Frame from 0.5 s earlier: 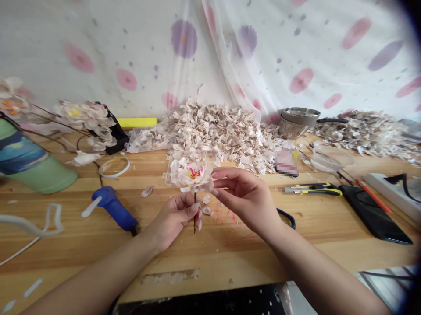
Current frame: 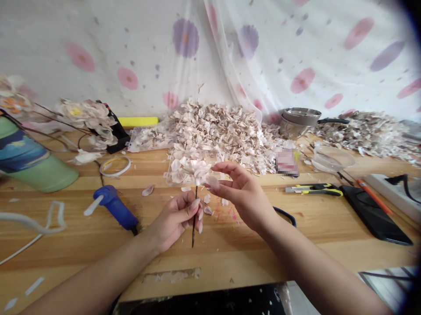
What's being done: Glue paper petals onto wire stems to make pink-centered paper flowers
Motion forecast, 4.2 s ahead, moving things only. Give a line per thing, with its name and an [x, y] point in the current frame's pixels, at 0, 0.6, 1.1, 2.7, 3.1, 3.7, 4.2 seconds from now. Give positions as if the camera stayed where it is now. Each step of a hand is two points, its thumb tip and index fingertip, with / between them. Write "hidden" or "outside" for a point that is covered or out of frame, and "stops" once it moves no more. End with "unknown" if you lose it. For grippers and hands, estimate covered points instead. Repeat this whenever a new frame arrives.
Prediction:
pink-centered paper flower on wire stem: [196, 179] [189, 176] [185, 183] [110, 245] [39, 259] [90, 209] [103, 207]
blue hot glue gun: [116, 207] [116, 207] [116, 207] [111, 207] [115, 190] [143, 222] [144, 223]
left hand: [205, 204]/[194, 212] [198, 199]/[188, 203] [194, 210]/[183, 212] outside outside [103, 239]/[108, 242] [113, 235]/[112, 245]
right hand: [210, 186]/[218, 170] [210, 199]/[208, 170] [207, 200]/[210, 189] [108, 217]/[111, 208] [120, 196]/[127, 193] [133, 236]/[149, 238] [135, 236]/[152, 236]

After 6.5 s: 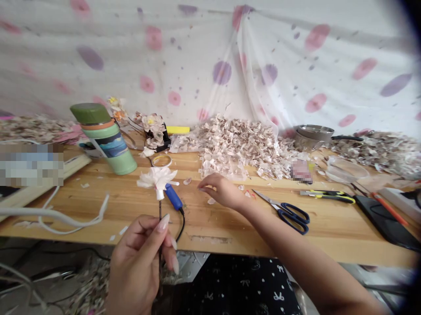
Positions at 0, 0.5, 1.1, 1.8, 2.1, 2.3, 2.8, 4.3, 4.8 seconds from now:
pink-centered paper flower on wire stem: [159, 184] [196, 183] [230, 189] [237, 193] [238, 195] [238, 195] [239, 196] [241, 215] [236, 182]
small pale paper petal: [211, 201] [217, 197] [260, 174] [248, 188] [247, 192] [247, 192] [248, 192] hidden hidden
left hand: [175, 221]/[162, 229] [207, 212]/[197, 221] [230, 204]/[223, 213] [232, 207]/[228, 217] [234, 209]/[227, 219] [234, 210]/[227, 219] [235, 211]/[228, 220] [229, 213]/[227, 216] [243, 207]/[229, 217]
right hand: [200, 192]/[196, 192] [217, 198]/[214, 201] [257, 176]/[255, 179] [247, 194]/[248, 189] [247, 193]/[252, 190] [247, 192]/[252, 190] [247, 191]/[251, 190] [265, 170]/[262, 176] [263, 173]/[258, 177]

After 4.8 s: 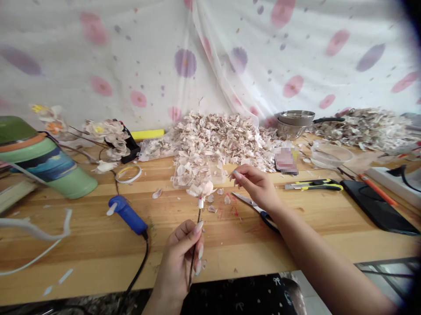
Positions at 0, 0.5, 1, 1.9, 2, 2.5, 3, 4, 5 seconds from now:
pink-centered paper flower on wire stem: [201, 192] [216, 199] [215, 200] [218, 201] [218, 201] [216, 200] [214, 199] stops
left hand: [205, 226]/[196, 238] [215, 224]/[204, 236] [217, 223]/[206, 237] [219, 225]/[207, 240] [219, 224]/[207, 240] [216, 223]/[205, 238] [215, 222]/[205, 236] [212, 224]/[204, 237] [212, 224]/[203, 236]
right hand: [234, 175]/[231, 179] [224, 193]/[228, 192] [223, 195]/[229, 194] [223, 193]/[229, 192] [223, 194]/[229, 192] [231, 182]/[230, 185] [224, 199]/[218, 201] [224, 200]/[218, 201] [226, 203]/[221, 205]

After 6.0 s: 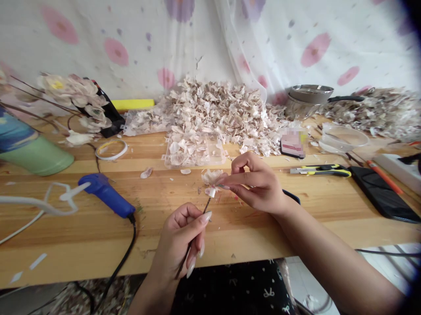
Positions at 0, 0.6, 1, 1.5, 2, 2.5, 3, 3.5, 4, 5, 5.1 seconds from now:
pink-centered paper flower on wire stem: [213, 183] [213, 184] [208, 185] [204, 214] [210, 210] [195, 182] [225, 203] [213, 198] [211, 202] stops
left hand: [209, 211]/[198, 223] [209, 213]/[199, 223] [206, 214]/[195, 226] [209, 217]/[199, 228] [210, 215]/[203, 225] [208, 208]/[198, 217] [196, 216]/[198, 220] [189, 210]/[193, 203] [187, 231]/[194, 234] [200, 278]/[206, 264] [195, 265]/[202, 258]
right hand: [227, 185]/[219, 186] [226, 186]/[220, 187] [240, 180]/[237, 176] [247, 160]/[247, 164] [238, 179]/[230, 178] [232, 178]/[237, 176] [269, 147]/[272, 165] [262, 159]/[265, 171] [225, 231]/[238, 218] outside/[195, 296] outside/[195, 290]

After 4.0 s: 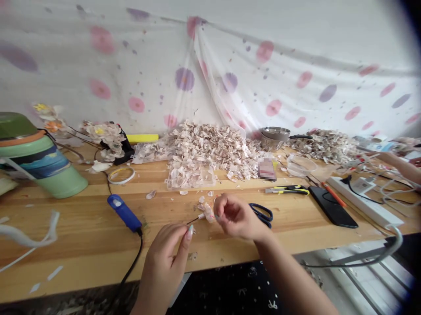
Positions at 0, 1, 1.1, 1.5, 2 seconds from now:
left hand: [188, 233]/[193, 235] [199, 242]/[201, 251] [196, 239]/[199, 249] [192, 213]/[192, 235] [196, 227]/[197, 241]
right hand: [213, 226]/[222, 218] [203, 283]/[195, 262] [200, 282]/[195, 260] [204, 249]/[190, 224] [211, 243]/[191, 234]

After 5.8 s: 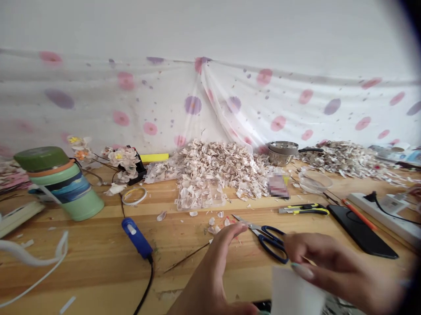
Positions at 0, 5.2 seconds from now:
left hand: [259, 311]/[238, 227] [195, 255]/[204, 246]

